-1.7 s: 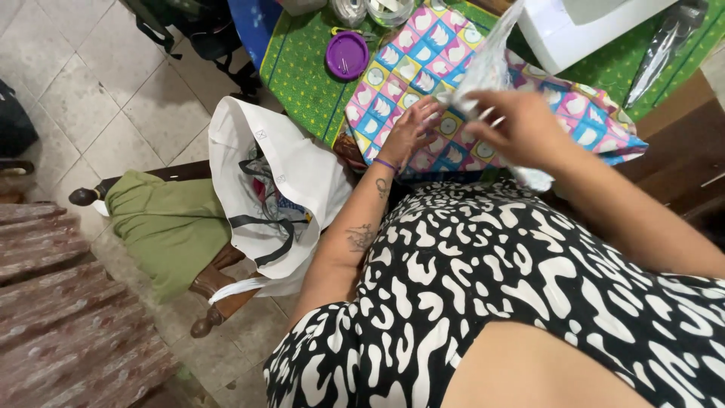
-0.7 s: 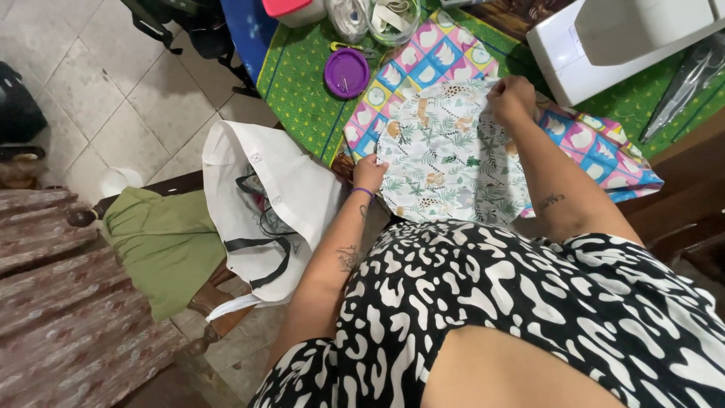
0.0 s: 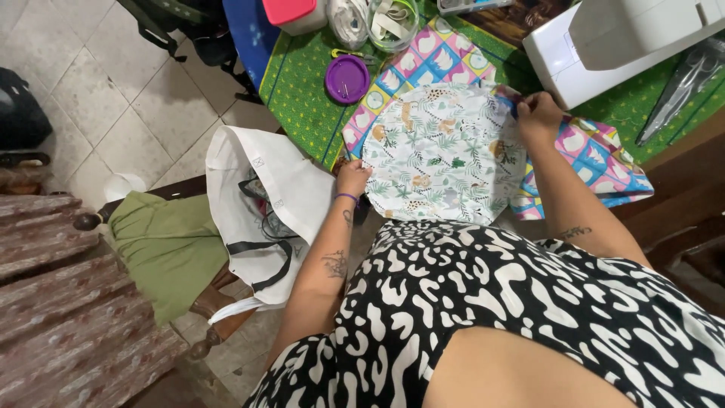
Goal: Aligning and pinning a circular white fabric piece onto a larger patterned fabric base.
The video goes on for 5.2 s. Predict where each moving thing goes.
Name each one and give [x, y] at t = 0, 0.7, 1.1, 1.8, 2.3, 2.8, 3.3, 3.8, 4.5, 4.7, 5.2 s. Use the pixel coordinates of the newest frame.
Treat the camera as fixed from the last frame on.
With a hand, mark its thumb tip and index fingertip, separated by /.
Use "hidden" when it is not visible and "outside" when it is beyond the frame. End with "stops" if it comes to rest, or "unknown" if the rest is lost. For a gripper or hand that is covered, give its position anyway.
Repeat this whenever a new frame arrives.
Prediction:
round white fabric with leaf-print side: [441, 153] [436, 145] [389, 121] [354, 117] [354, 122] [461, 107] [439, 129] [444, 129] stops
pink, blue and yellow checkered fabric: [528, 147] [522, 146] [495, 139] [486, 134] [487, 141] [510, 153] [531, 142] stops
left hand: [374, 169]/[367, 163] [369, 154]/[366, 142] [346, 129]/[344, 113] [321, 114]/[322, 99] [319, 114]/[322, 100] [467, 167]/[482, 160] [455, 192]/[454, 163] [379, 127]/[364, 109] [385, 101]/[380, 93] [387, 98]/[384, 85] [391, 91]/[391, 97]
right hand: [522, 101]/[526, 103] [592, 134]/[599, 134] [573, 188]/[574, 192] [542, 206]/[553, 212] [607, 247]/[621, 260] [559, 216]/[573, 236] [499, 178]/[511, 180] [437, 163]/[434, 132] [429, 158]/[421, 117] stops

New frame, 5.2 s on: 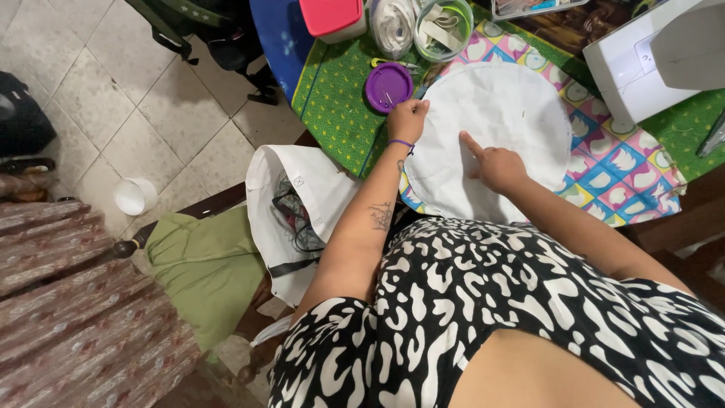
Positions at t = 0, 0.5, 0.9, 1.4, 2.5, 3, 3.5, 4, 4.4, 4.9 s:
round white fabric with leaf-print side: [488, 137] [492, 137] [495, 136] [500, 136] [505, 147] [509, 146] [475, 142] [472, 130] [475, 137] [500, 128]
pink, blue and yellow checkered fabric: [575, 155] [575, 154] [576, 152] [576, 150] [576, 145] [574, 143] [550, 140] [551, 136] [550, 136] [587, 148]
left hand: [428, 102]/[427, 107] [440, 108]/[435, 112] [449, 116]/[441, 118] [458, 122]/[453, 121] [468, 128]/[463, 126] [463, 125]/[465, 121] [461, 125]/[463, 118] [456, 127]/[452, 107] [457, 119]/[454, 105] [415, 108]/[414, 104]
right hand: [471, 175]/[463, 133] [471, 175]/[463, 133] [470, 174]/[463, 132] [473, 174]/[466, 135] [536, 175]/[550, 189] [534, 161]/[534, 166] [466, 175]/[469, 181] [445, 175]/[451, 182] [464, 176]/[466, 180] [570, 152]/[577, 172]

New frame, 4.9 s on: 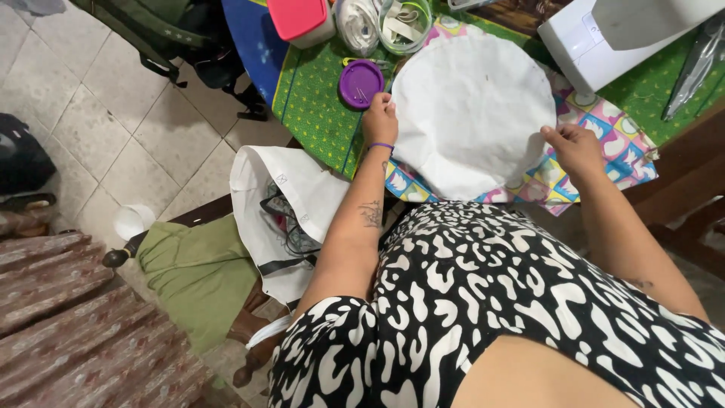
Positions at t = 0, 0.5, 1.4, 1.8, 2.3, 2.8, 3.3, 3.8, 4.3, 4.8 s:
pink, blue and yellow checkered fabric: [560, 125] [547, 134] [556, 132] [555, 130] [561, 124] [560, 123] [559, 122] [561, 123] [555, 131] [561, 141]
left hand: [392, 103]/[391, 99] [396, 123]/[383, 117] [409, 155]/[393, 156] [407, 158]/[392, 159] [410, 172]/[390, 165] [399, 182]/[385, 190] [431, 196]/[424, 192] [423, 177]/[426, 190] [436, 207]/[423, 196] [437, 180]/[425, 190]
right hand: [543, 128]/[551, 147] [509, 177]/[511, 182] [515, 182]/[520, 187] [519, 183]/[525, 190] [531, 167]/[537, 172] [534, 166]/[541, 174] [531, 163]/[539, 171] [534, 157]/[541, 168] [609, 174]/[611, 181] [504, 228]/[503, 225]

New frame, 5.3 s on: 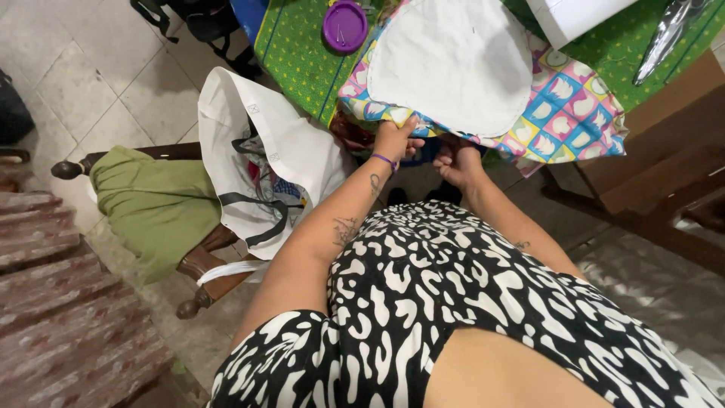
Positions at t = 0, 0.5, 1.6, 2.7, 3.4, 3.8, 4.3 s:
left hand: [415, 116]/[411, 125] [403, 118]/[400, 125] [374, 129]/[364, 136] [361, 101]/[339, 87] [381, 105]/[364, 90] [379, 106]/[363, 92] [370, 95]/[347, 80]
right hand: [451, 131]/[443, 137] [517, 105]/[491, 94] [474, 167]/[479, 176] [510, 121]/[517, 127] [501, 127]/[511, 132] [500, 126]/[510, 132] [507, 109]/[526, 119]

